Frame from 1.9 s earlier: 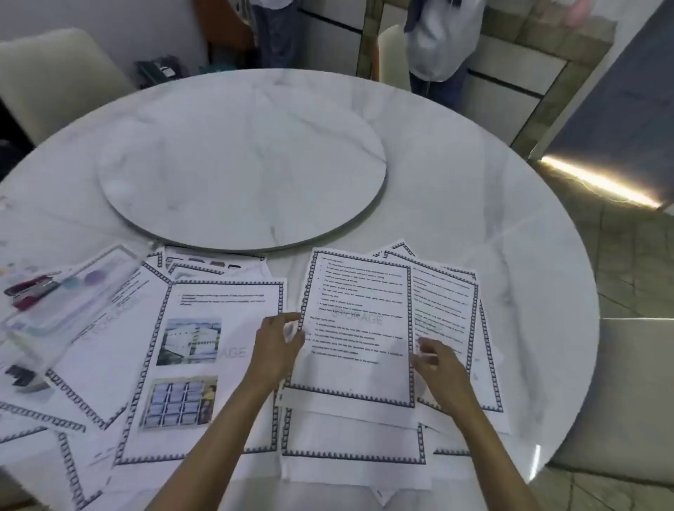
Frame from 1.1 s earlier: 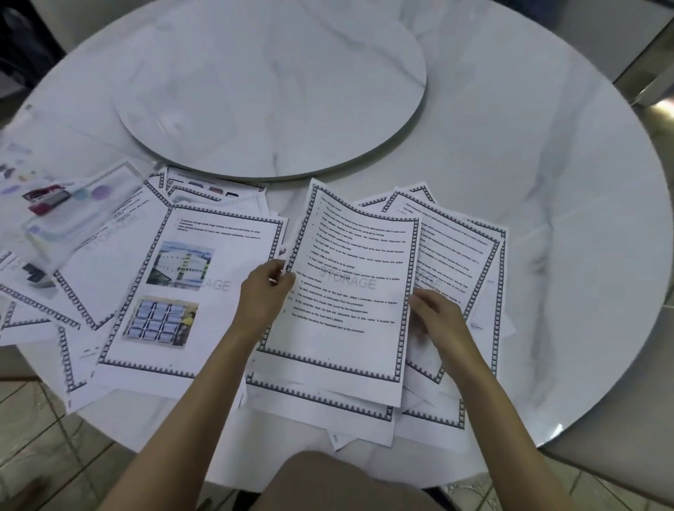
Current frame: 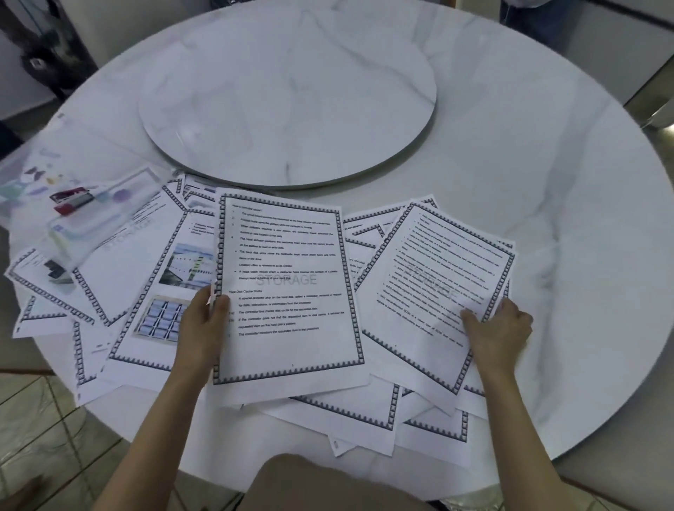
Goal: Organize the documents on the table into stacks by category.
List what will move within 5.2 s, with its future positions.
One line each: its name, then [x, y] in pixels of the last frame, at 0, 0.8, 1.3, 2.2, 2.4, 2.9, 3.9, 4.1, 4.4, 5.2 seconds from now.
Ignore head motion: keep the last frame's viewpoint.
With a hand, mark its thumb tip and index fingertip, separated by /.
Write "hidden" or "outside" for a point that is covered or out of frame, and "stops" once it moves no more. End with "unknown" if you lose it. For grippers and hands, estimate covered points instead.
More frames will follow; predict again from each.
numbered-list text sheet: [286, 292] [289, 295] [248, 239] [319, 296] [274, 304] [249, 315] [237, 280] [232, 269] [225, 262] [224, 269]
dense bullet-point text sheet: [432, 295] [513, 248] [470, 265] [319, 428] [279, 422] [255, 431] hidden hidden hidden hidden
sheet with hard drive diagram: [476, 395] [476, 395] [476, 395] [476, 395] [476, 395] [437, 302] [500, 306] stops
paragraph text sheet: [353, 400] [353, 400] [353, 400] [353, 400] [353, 400] [353, 400] [353, 400] [353, 400] [353, 400] [349, 336]
left hand: [223, 294]/[227, 282] [226, 295]/[232, 288] [164, 252]/[180, 247] [251, 297]/[262, 291] [217, 306]/[222, 296] [186, 319]/[189, 309] [178, 291]/[179, 285] [172, 284]/[173, 276] [166, 278]/[166, 269] [165, 287]/[165, 277]
right hand: [464, 314]/[505, 304] [586, 267]/[584, 269] [539, 273]/[538, 268] [421, 284]/[402, 284] [462, 299]/[451, 295] [479, 328]/[513, 316] [568, 307]/[572, 305] [570, 308]/[579, 296] [510, 283]/[516, 270] [401, 309]/[422, 304]

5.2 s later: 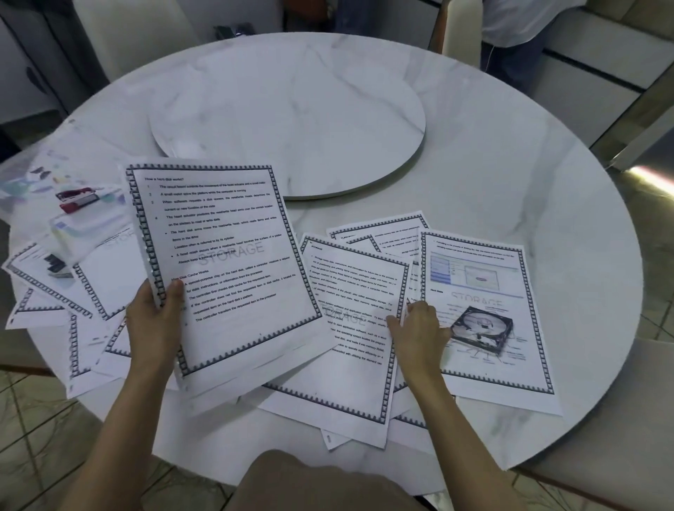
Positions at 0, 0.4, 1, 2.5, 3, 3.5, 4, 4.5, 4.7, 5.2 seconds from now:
numbered-list text sheet: [230, 266] [232, 268] [217, 267] [212, 272] [210, 271] [215, 272] [237, 264] [310, 259] [330, 271] [422, 265]
paragraph text sheet: [345, 332] [341, 334] [461, 296] [485, 315] [485, 315] [485, 315] [485, 315] hidden hidden hidden
sheet with printed table: hidden hidden [350, 322] [354, 328] [369, 272] [464, 262] [481, 303] [491, 304] stops
left hand: [174, 278]/[173, 270] [177, 280]/[174, 270] [163, 279]/[162, 271] [158, 286]/[155, 277] [154, 285]/[153, 275] [160, 284]/[159, 275] [183, 274]/[182, 265] [256, 261]/[259, 254] [272, 271]/[277, 264] [304, 296]/[317, 287]
right hand: [392, 312]/[412, 309] [385, 317]/[404, 302] [515, 269]/[516, 286] [390, 290]/[395, 269] [421, 250]/[418, 256] [519, 260]/[512, 256] [550, 300]/[563, 296] [396, 271]/[393, 266] [383, 270]/[374, 275] [473, 271]/[466, 268]

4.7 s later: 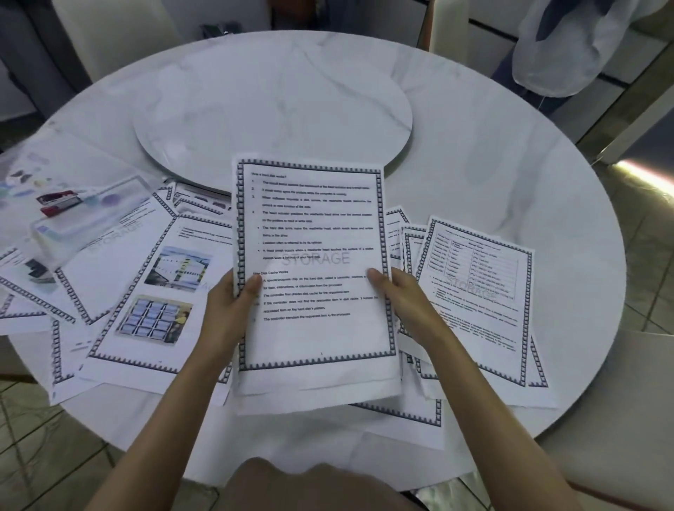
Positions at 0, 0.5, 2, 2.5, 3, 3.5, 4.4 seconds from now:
numbered-list text sheet: [315, 270] [408, 262] [498, 298] [528, 278] [501, 274] [506, 280] [489, 291]
text sheet with two-column list: [411, 406] [411, 406] [289, 302] [279, 308] [276, 304] stops
half-filled flash memory text sheet: [395, 227] [395, 227] [395, 227] [395, 227] [395, 227] [395, 227] [386, 273]
left hand: [256, 272]/[262, 264] [290, 296]/[302, 287] [226, 283]/[221, 282] [218, 286]/[206, 277] [348, 330]/[355, 315] [353, 366]/[351, 317] [351, 269]/[335, 255]
right hand: [369, 268]/[359, 273] [458, 267]/[451, 264] [543, 314]/[540, 312] [571, 301]/[572, 299] [545, 299]/[542, 298] [553, 296]/[551, 297] [533, 310]/[529, 308]

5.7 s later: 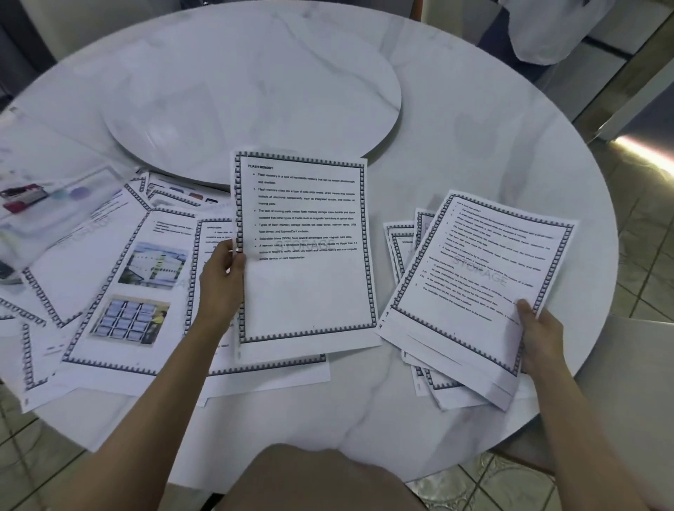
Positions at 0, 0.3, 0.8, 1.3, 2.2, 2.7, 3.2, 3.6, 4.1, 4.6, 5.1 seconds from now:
numbered-list text sheet: [479, 279] [492, 259] [450, 230] [333, 294] [356, 280] [430, 245] [401, 262] [329, 300] [230, 263] [134, 284] [134, 280]
dense bullet-point text sheet: hidden hidden hidden hidden [285, 332] [317, 310] [303, 311] hidden hidden hidden hidden
text sheet with two-column list: [258, 369] [258, 369] [258, 369] [258, 369] [258, 369] [258, 369] [258, 369] [258, 369] [258, 369] [238, 298] [265, 296]
half-filled flash memory text sheet: [303, 253] [291, 261] [290, 282] hidden hidden hidden hidden hidden hidden hidden hidden
left hand: [240, 253]/[244, 239] [223, 263]/[226, 252] [225, 283]/[225, 272] [262, 294]/[273, 291] [269, 299]/[269, 287] [268, 296]/[268, 287] [260, 292]/[260, 286] [272, 290]/[267, 284] [171, 255]/[164, 241] [66, 281]/[68, 271] [62, 276]/[66, 261]
right hand: [520, 300]/[518, 298] [535, 284]/[531, 280] [493, 252]/[487, 244] [382, 286]/[377, 289] [416, 272]/[412, 274] [493, 255]/[488, 255] [459, 269]/[452, 278] [386, 289]/[382, 294] [363, 291]/[359, 291] [312, 306]/[341, 292] [337, 296]/[342, 292]

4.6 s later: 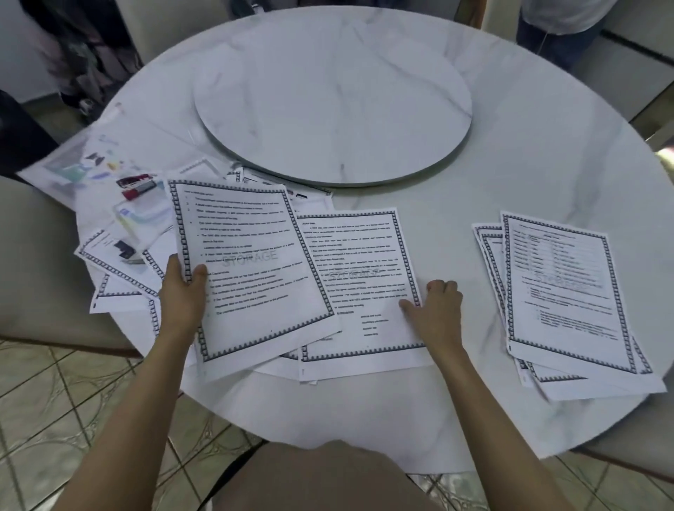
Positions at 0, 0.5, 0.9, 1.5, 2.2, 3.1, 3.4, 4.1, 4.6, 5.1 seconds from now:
numbered-list text sheet: [251, 269] [254, 265] [299, 251] [372, 286] [391, 294] [366, 265] [368, 272] [377, 285] [370, 283] [369, 270]
paragraph text sheet: hidden hidden hidden hidden hidden outside outside [595, 310] [638, 249] [515, 271]
sheet with printed table: [566, 293] [566, 293] [566, 293] [556, 289] [553, 292] [497, 262] [466, 277] [461, 285] stops
text sheet with two-column list: [353, 287] [367, 287] [425, 277] [451, 283] [451, 283] [451, 283] hidden hidden hidden hidden
left hand: [201, 262]/[197, 254] [199, 258]/[200, 245] [246, 241]/[246, 229] [330, 273]/[322, 262] [351, 281]/[346, 274] [325, 262]/[321, 250] [326, 269]/[321, 257] [334, 277]/[331, 266] [327, 276]/[322, 265] [327, 269]/[322, 256]
right hand: [404, 299]/[430, 288] [428, 291]/[431, 288] [486, 292]/[484, 290] [597, 306]/[617, 304] [622, 317]/[627, 313] [557, 281]/[554, 279] [508, 285]/[504, 281] [613, 318]/[631, 313] [668, 271]/[661, 274] [539, 274]/[532, 275]

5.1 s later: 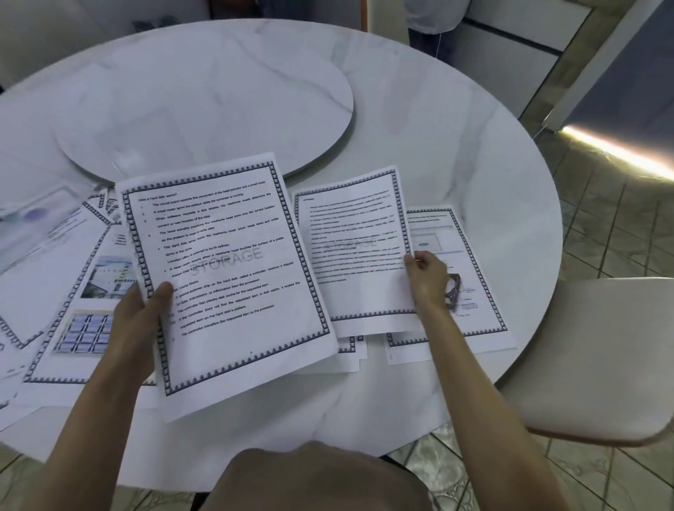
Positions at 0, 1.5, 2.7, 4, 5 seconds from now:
numbered-list text sheet: [227, 276] [251, 308] [209, 417] hidden hidden
sheet with hard drive diagram: [451, 284] [424, 271] [234, 317] [51, 286] [99, 295]
paragraph text sheet: [353, 253] [321, 272] [321, 272] [283, 267] [417, 275]
left hand: [167, 281]/[170, 269] [194, 309]/[194, 300] [204, 302]/[198, 298] [66, 284]/[73, 278] [78, 293]/[82, 284]
right hand: [409, 254]/[407, 256] [489, 269]/[491, 272] [323, 294]/[325, 302] [347, 261]/[351, 259] [489, 280]/[490, 277]

